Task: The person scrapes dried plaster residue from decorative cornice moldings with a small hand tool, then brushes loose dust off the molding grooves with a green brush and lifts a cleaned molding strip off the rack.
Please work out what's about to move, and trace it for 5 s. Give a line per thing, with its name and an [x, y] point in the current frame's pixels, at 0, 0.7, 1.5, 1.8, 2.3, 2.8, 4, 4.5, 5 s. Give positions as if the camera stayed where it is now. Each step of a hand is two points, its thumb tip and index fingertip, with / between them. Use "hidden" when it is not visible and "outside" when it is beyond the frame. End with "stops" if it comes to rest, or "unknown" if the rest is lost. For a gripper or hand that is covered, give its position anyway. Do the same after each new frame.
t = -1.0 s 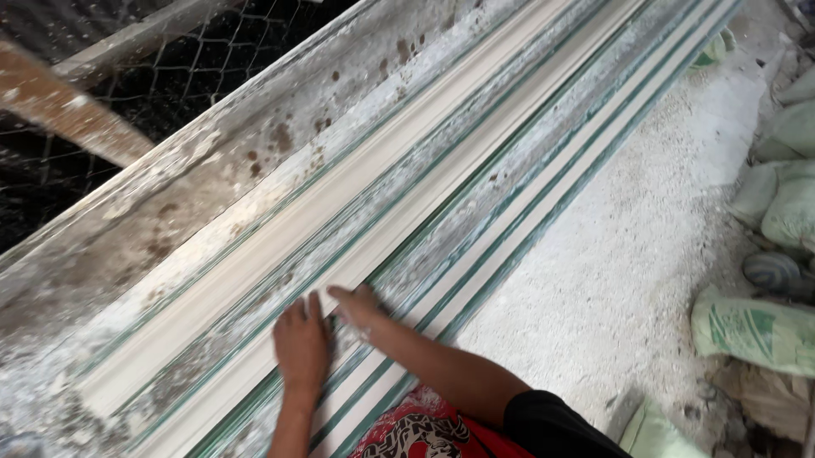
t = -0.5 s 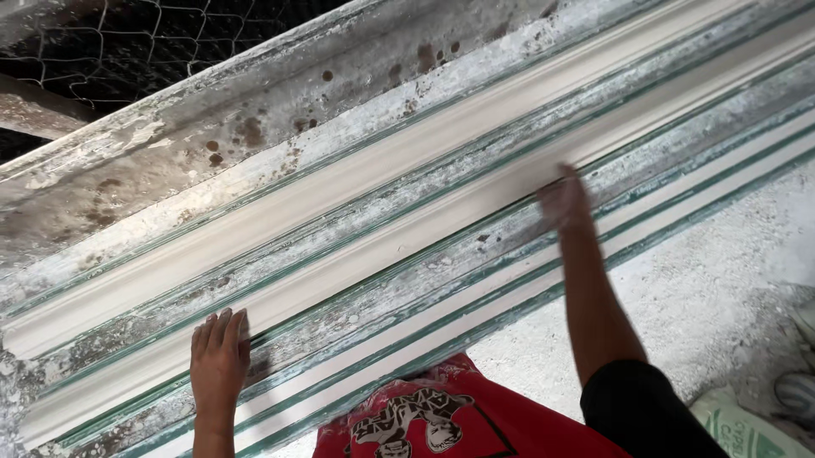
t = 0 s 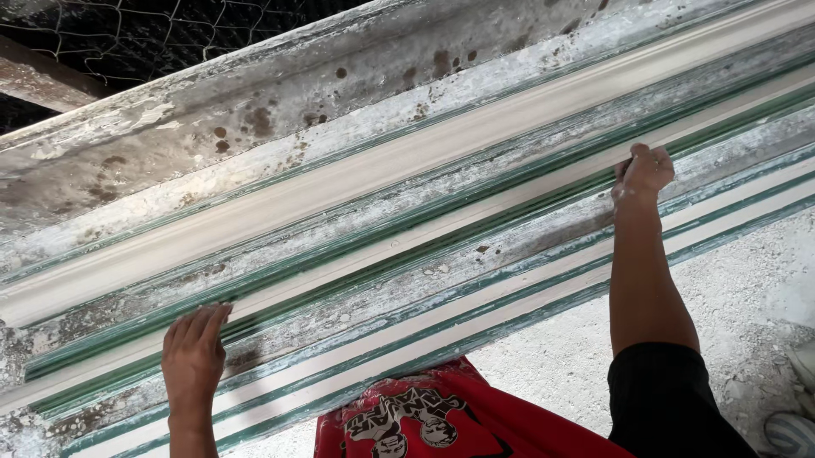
long white plaster cornice strip: [446, 226] [455, 234] [515, 210] stops
long white plaster cornice strip: [407, 155] [407, 155] [407, 155] [407, 155] [407, 155] [459, 160] [469, 158] stops
left hand: [210, 326]/[225, 306] [216, 327]/[219, 311] [236, 285]/[231, 267] [144, 270]/[120, 258] [66, 285]/[41, 283] [60, 286]/[48, 300] [75, 286]/[75, 304] [54, 283]/[65, 304] [30, 289]/[43, 304]
right hand: [637, 137]/[652, 139] [620, 141]/[645, 137] [520, 158]/[536, 140] [397, 181]/[402, 193] [329, 184]/[363, 186] [331, 180]/[353, 193] [339, 173]/[332, 181] [336, 172]/[327, 179] [343, 174]/[337, 178]

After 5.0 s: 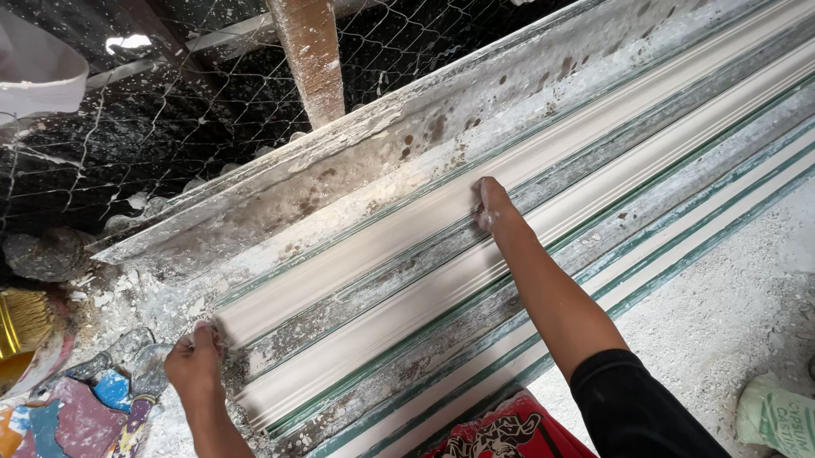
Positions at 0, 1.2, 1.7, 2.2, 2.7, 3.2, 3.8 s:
long white plaster cornice strip: [528, 158] [533, 150] [500, 169] [545, 147] [585, 178] [596, 219] [581, 204]
left hand: [202, 324]/[214, 338] [419, 236]/[426, 237] [414, 210]/[421, 220] [400, 219]/[406, 227] [423, 260]/[431, 268] [440, 310]/[452, 317] [413, 279]/[418, 308]
right hand: [477, 176]/[470, 180] [461, 177]/[462, 192] [540, 149]/[521, 165] [712, 47]/[708, 54] [758, 62]/[766, 61] [754, 121]/[771, 118] [736, 94]/[747, 90]

